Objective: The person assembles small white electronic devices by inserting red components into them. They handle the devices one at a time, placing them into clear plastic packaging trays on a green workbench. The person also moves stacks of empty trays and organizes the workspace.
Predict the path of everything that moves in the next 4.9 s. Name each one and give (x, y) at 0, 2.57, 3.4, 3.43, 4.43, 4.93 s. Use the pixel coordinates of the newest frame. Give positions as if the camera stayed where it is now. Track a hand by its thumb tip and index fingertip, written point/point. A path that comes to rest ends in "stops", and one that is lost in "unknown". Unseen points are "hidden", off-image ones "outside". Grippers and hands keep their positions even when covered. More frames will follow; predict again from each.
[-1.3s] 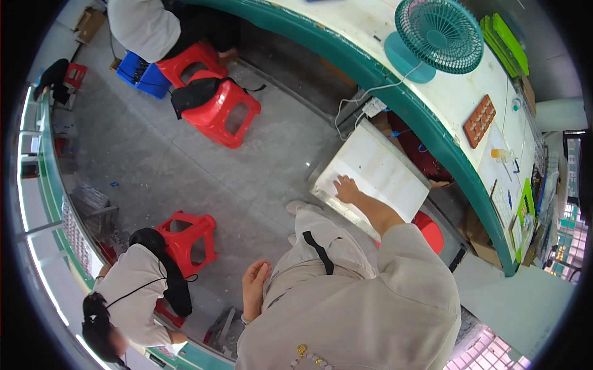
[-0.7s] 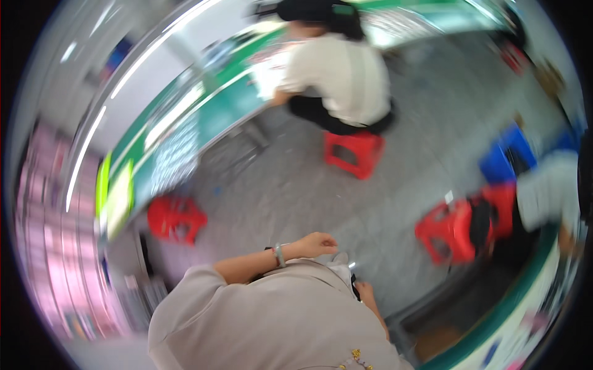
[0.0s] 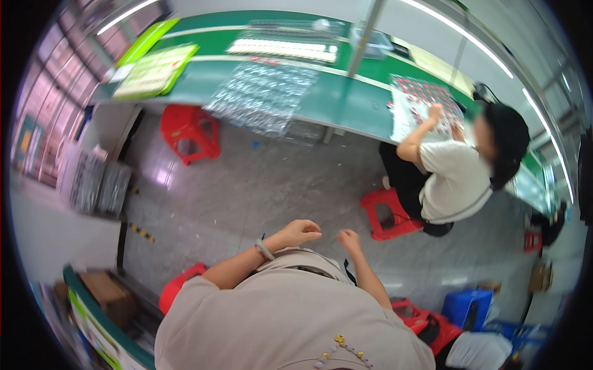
clear plastic grid tray: (262, 97) (262, 97) (262, 97) (262, 97) (250, 99) (233, 99)
red circuit component with battery: (275, 64) (275, 64) (275, 64) (275, 64) (267, 67) (255, 75)
left hand: (319, 235)/(318, 232) (218, 99)/(204, 87) (225, 94)/(219, 93) (227, 95)/(220, 94) (221, 121)/(218, 123) (188, 122)/(187, 122)
right hand: (341, 234)/(339, 235) (358, 140)/(343, 149) (321, 119)/(337, 123) (313, 116)/(330, 118) (283, 121)/(292, 117) (266, 128)/(286, 128)

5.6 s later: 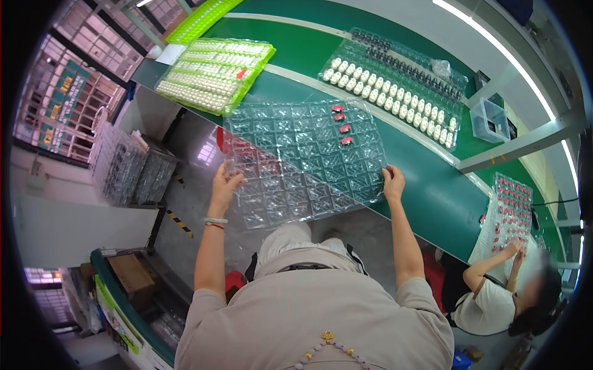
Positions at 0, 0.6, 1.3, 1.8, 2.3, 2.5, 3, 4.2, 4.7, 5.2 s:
clear plastic grid tray: (304, 162) (288, 137) (291, 122) (299, 125) stops
red plastic stool: (233, 282) (233, 282) (233, 282) (233, 282) (233, 282) (237, 343) (243, 336) (365, 262) (374, 245) (382, 232)
red circuit component with battery: (347, 141) (329, 130) (323, 125) (317, 126) stops
left hand: (240, 176)/(232, 161) (222, 134)/(222, 125) (225, 97)/(225, 88) (319, 93)/(319, 70) (388, 185)/(409, 182) (392, 182)/(406, 182) (388, 193)/(399, 190) (386, 225)/(408, 214) (384, 221)/(407, 212) (392, 232)/(409, 216)
right hand: (384, 169)/(388, 166) (342, 168)/(348, 150) (333, 165)/(337, 150) (288, 273)/(290, 272) (225, 278)/(227, 279) (231, 295)/(236, 298) (234, 292)/(239, 287) (333, 264)/(353, 276) (335, 261)/(344, 276) (354, 259)/(370, 261)

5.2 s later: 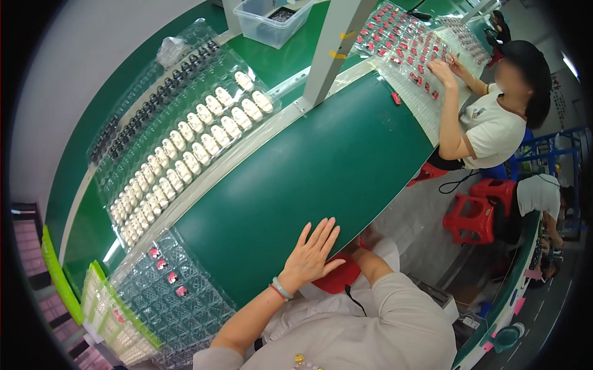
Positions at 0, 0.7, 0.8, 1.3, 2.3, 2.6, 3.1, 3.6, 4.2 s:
red circuit component with battery: (182, 290) (182, 290) (182, 290) (182, 290) (273, 253) (294, 232) (287, 172) (263, 183) (259, 176)
left hand: (344, 260)/(336, 227) (334, 248)/(327, 220) (333, 245)/(327, 219) (211, 300)/(200, 300) (265, 273)/(271, 261) (294, 247)/(296, 238) (251, 97)/(232, 100) (251, 91)/(232, 99) (241, 85)/(236, 87)
right hand: (347, 254)/(358, 235) (339, 204)/(335, 191) (339, 201)/(334, 189) (371, 218)/(364, 208) (282, 270)/(262, 268) (304, 243)/(293, 240) (302, 182)/(299, 168) (298, 187)/(294, 170) (293, 184)/(289, 168)

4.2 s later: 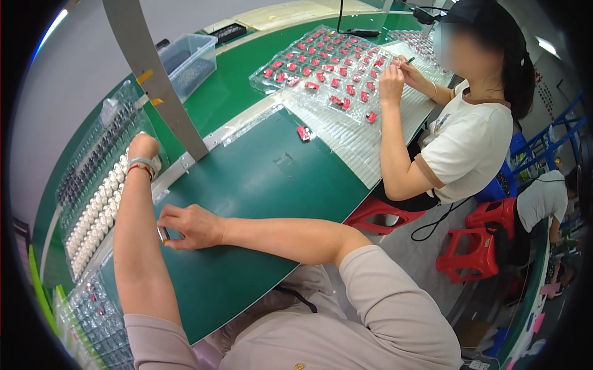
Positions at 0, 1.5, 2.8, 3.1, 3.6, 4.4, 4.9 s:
red circuit component with battery: (163, 234) hidden (183, 227) (183, 229) stops
small white device shell: (155, 165) hidden (185, 236) stops
left hand: (149, 144)/(148, 147) (152, 135)/(152, 136) (159, 241)/(170, 225) (158, 243)/(170, 225) (164, 246)/(171, 225) stops
right hand: (172, 244)/(163, 227) (187, 220)/(175, 208) (185, 245)/(173, 219) (184, 247)/(170, 221) stops

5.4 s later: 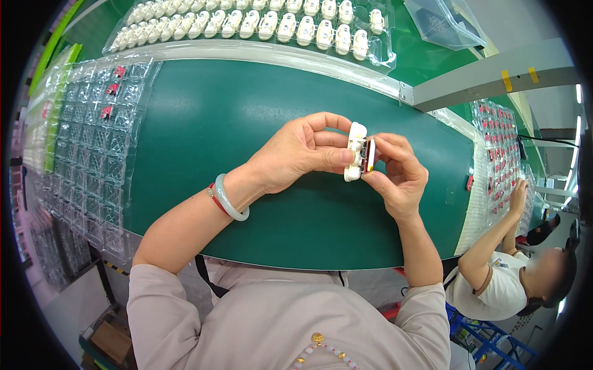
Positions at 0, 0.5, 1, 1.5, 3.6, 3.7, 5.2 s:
red circuit component with battery: (369, 155) (365, 153) (364, 152) (345, 149) (359, 160) (359, 159) (450, 167)
small white device shell: (355, 152) (354, 150) (354, 146) (348, 137) (360, 152) (360, 151) (445, 169)
left hand: (353, 154)/(355, 129) (350, 152)/(357, 127) (349, 146)/(358, 122) (346, 160)/(351, 125) (353, 181)/(364, 133) (353, 179)/(364, 133) (349, 141)/(351, 130)
right hand: (361, 177)/(376, 142) (359, 173)/(372, 142) (357, 168)/(372, 138) (342, 175)/(375, 128) (346, 169)/(376, 134) (346, 169)/(376, 134) (439, 171)/(457, 155)

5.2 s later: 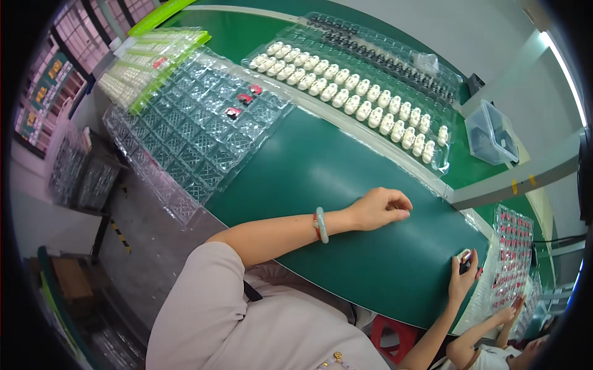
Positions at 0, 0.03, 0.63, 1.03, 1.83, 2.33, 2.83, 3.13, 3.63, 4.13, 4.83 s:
red circuit component with battery: (466, 257) (465, 257) (456, 237) (372, 133) (344, 125) (435, 211) (465, 191) (476, 182) (476, 182) (476, 182) hidden
small white device shell: (462, 257) (462, 257) (452, 235) (368, 134) (341, 127) (431, 210) (469, 174) (476, 181) (476, 181) (476, 181) hidden
clear tray of white shells: (357, 88) (357, 88) (357, 88) (357, 88) (357, 88) (357, 88) (357, 88) (357, 88) (351, 88) (360, 88) (338, 104)
left hand: (406, 215)/(408, 209) (405, 212)/(407, 206) (386, 208)/(386, 199) (385, 198)/(383, 196) (383, 210)/(383, 206) (378, 207)/(377, 205) (378, 200)/(376, 199) (376, 128)/(373, 118) (267, 46)/(255, 50) (281, 26)/(271, 33) (238, 41)/(233, 40)
right hand: (457, 260)/(474, 250) (457, 259)/(474, 249) (452, 245)/(465, 237) (375, 148)/(385, 127) (354, 137)/(357, 119) (429, 223)/(440, 212) (472, 191)/(478, 187) (474, 220)/(480, 216) (450, 127)/(459, 126) (454, 129)/(455, 130) (452, 160)/(454, 156)

